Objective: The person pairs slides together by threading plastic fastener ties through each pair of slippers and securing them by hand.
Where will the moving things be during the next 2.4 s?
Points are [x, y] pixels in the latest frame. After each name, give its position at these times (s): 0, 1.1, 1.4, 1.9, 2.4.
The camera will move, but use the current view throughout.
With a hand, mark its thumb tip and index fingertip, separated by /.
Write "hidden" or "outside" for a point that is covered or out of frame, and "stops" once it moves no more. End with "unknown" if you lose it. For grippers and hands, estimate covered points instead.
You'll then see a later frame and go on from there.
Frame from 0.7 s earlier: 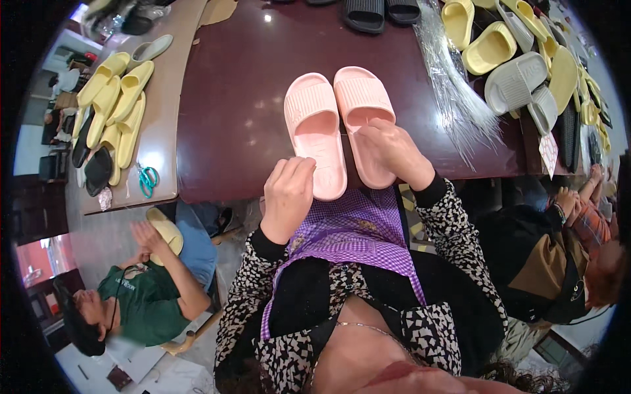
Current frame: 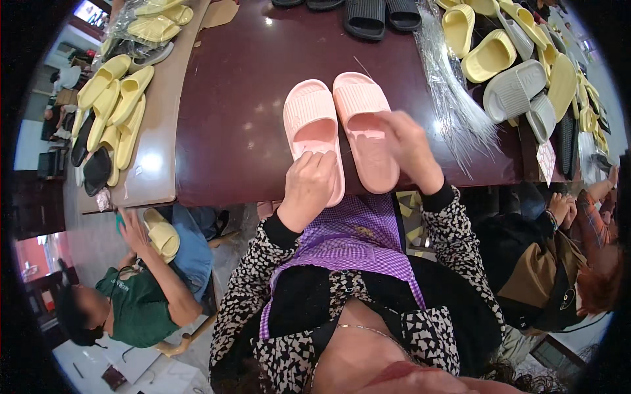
thin clear plastic fastener tie: [364, 72] [373, 71] [370, 73] [306, 90] [316, 81]
left hand: [328, 166]/[330, 162] [342, 130]/[341, 125] stops
right hand: [386, 125]/[380, 112] [377, 66]/[383, 66] [372, 70]/[376, 68] [312, 89]/[311, 85] [319, 68]/[320, 65]

